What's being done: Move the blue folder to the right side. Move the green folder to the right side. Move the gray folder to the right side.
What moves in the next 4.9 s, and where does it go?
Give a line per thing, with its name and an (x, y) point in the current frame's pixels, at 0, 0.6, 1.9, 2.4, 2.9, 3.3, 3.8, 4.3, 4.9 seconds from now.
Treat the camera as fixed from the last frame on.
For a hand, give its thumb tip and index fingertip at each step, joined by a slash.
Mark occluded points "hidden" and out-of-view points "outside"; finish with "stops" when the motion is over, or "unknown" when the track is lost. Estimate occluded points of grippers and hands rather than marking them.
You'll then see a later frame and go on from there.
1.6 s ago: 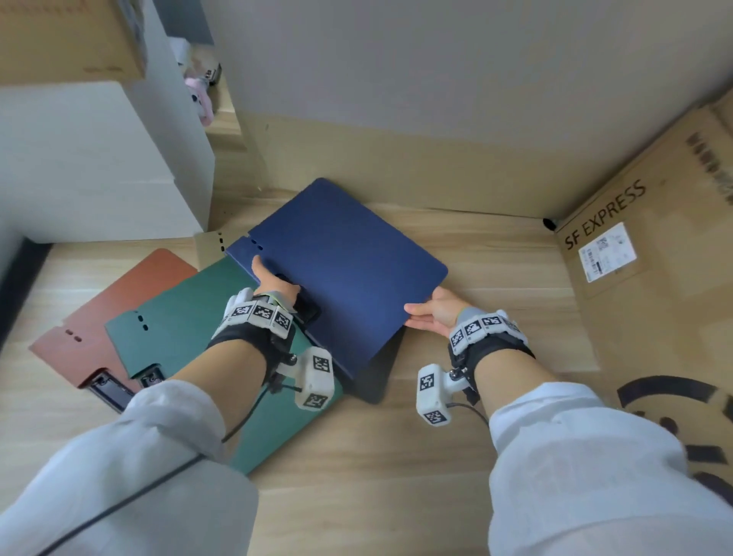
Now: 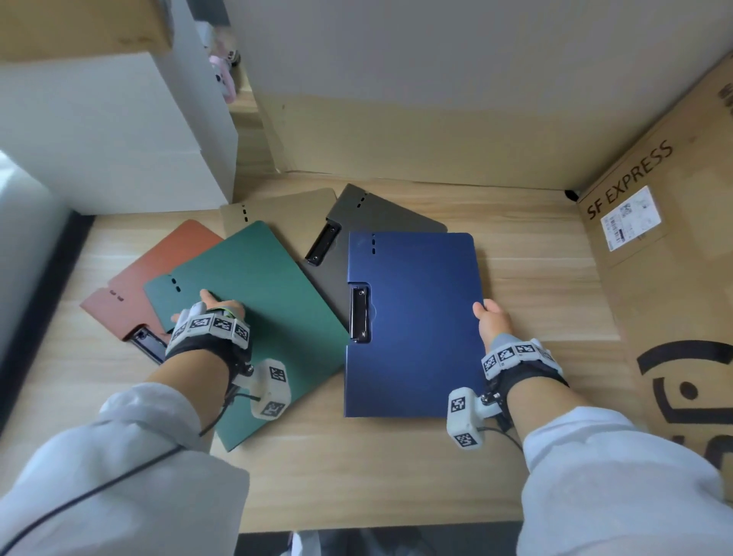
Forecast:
green clipboard folder: (250, 326) (250, 321) (394, 322) (414, 330) (413, 333) (423, 327) stops
gray clipboard folder: (361, 227) (361, 227) (361, 227) (361, 227) (361, 227) (361, 227) (366, 233) (337, 239) (332, 269)
left hand: (232, 308)/(197, 297) (227, 301)/(177, 294) (344, 288)/(331, 285) (371, 298)/(356, 285) (364, 317)/(334, 284) (329, 265)/(303, 243) (320, 249)/(310, 241) (293, 253)/(275, 238) (284, 267)/(264, 260)
right hand: (475, 306)/(479, 302) (472, 309)/(480, 305) (473, 322)/(467, 323) (470, 312)/(471, 326) (471, 322)/(481, 311) (490, 328)/(499, 316) (486, 327)/(497, 316) (487, 326)/(497, 315) (462, 308)/(470, 299)

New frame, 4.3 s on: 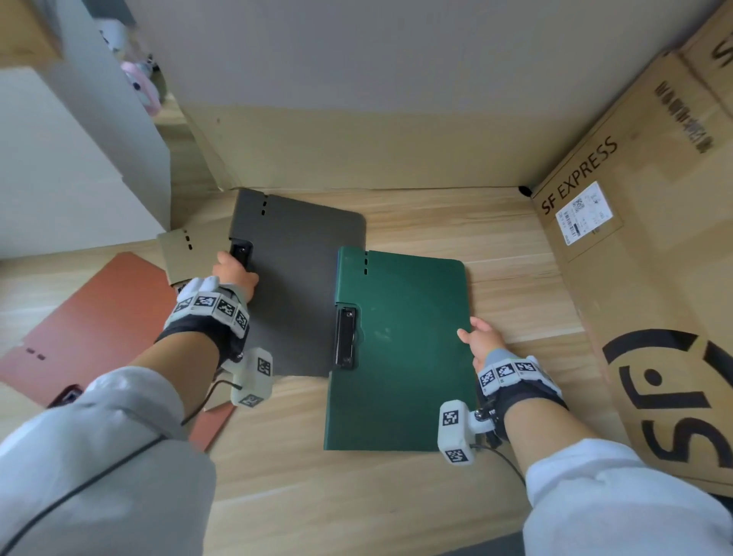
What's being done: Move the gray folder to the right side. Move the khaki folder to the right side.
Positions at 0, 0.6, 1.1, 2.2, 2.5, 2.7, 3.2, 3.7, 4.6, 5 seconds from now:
gray clipboard folder: (298, 284) (295, 319) (366, 340) (401, 348) (401, 348) (401, 348) (401, 348) (401, 348) hidden hidden
khaki clipboard folder: (200, 250) (200, 250) (200, 250) (200, 250) (246, 300) (246, 298) (230, 308) (335, 359) (366, 360) (372, 350)
orange clipboard folder: (105, 339) (105, 339) (105, 339) (105, 339) (105, 339) (105, 339) (105, 339) (105, 339) (105, 339) (127, 363)
left hand: (249, 281)/(226, 266) (240, 301)/(216, 294) (306, 325)/(284, 314) (204, 320)/(185, 311) (187, 317)/(182, 307) (199, 301)/(174, 294) (176, 303)/(149, 297) (282, 327)/(261, 310) (308, 338)/(288, 320) (254, 331)/(239, 306)
right hand: (461, 335)/(469, 320) (435, 319)/(442, 307) (429, 315)/(436, 305) (466, 328)/(461, 307) (464, 329)/(461, 307) (464, 327)/(462, 306) (466, 332)/(461, 310) (416, 308)/(423, 308) (411, 316)/(425, 301) (418, 316)/(430, 300)

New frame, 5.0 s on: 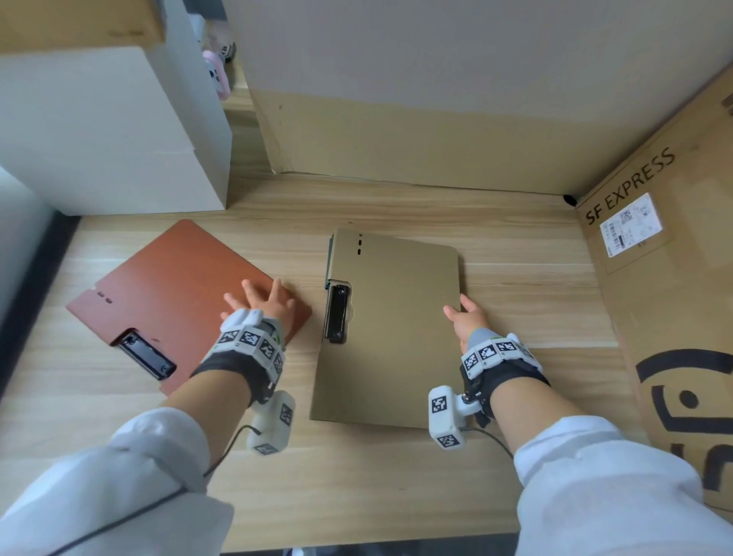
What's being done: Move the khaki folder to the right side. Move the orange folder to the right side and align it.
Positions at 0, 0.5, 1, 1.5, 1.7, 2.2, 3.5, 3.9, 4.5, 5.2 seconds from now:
blue clipboard folder: hidden hidden hidden hidden hidden hidden (408, 97) (397, 145) hidden hidden
green clipboard folder: hidden hidden hidden hidden hidden hidden (408, 103) (394, 153) hidden hidden
gray clipboard folder: hidden hidden hidden hidden hidden hidden (417, 104) (395, 157) hidden hidden
khaki clipboard folder: (391, 329) (391, 329) (391, 329) (391, 329) (391, 329) (391, 329) (413, 112) (392, 167) hidden hidden
orange clipboard folder: (187, 304) (230, 292) (245, 304) (252, 289) (277, 270) (411, 322) (461, 213) (402, 228) (405, 238) (627, 208)
left hand: (289, 303)/(278, 279) (302, 353)/(315, 317) (201, 307)/(188, 298) (198, 280)/(179, 276) (224, 261)/(209, 263) (340, 297)/(325, 286) (346, 252)/(327, 216) (338, 280)/(318, 258) (367, 279)/(355, 256) (526, 264)/(487, 272)
right hand: (445, 309)/(459, 297) (466, 311)/(477, 297) (462, 309)/(474, 296) (460, 308)/(473, 295) (462, 303)/(471, 298) (467, 290)/(469, 304) (466, 243)/(470, 206) (426, 260)/(443, 239) (444, 266)/(471, 263) (581, 261)/(608, 260)

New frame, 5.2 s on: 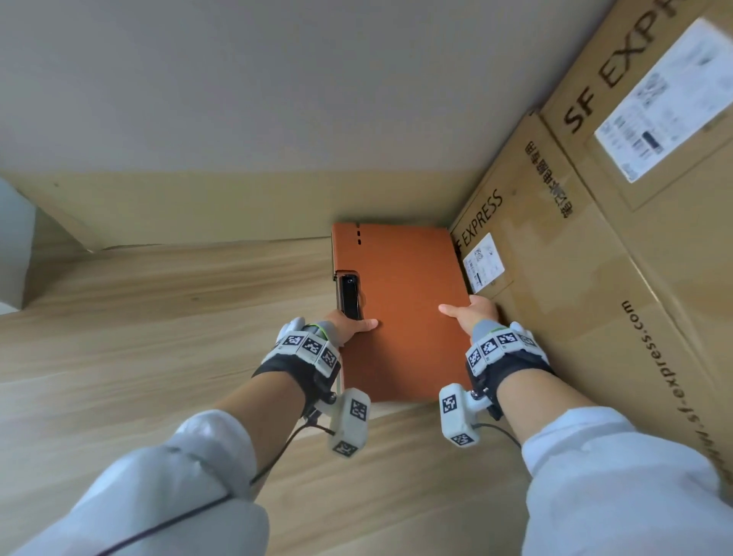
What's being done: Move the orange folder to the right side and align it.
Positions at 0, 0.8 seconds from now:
left hand: (384, 324)/(360, 327) (387, 316)/(346, 318)

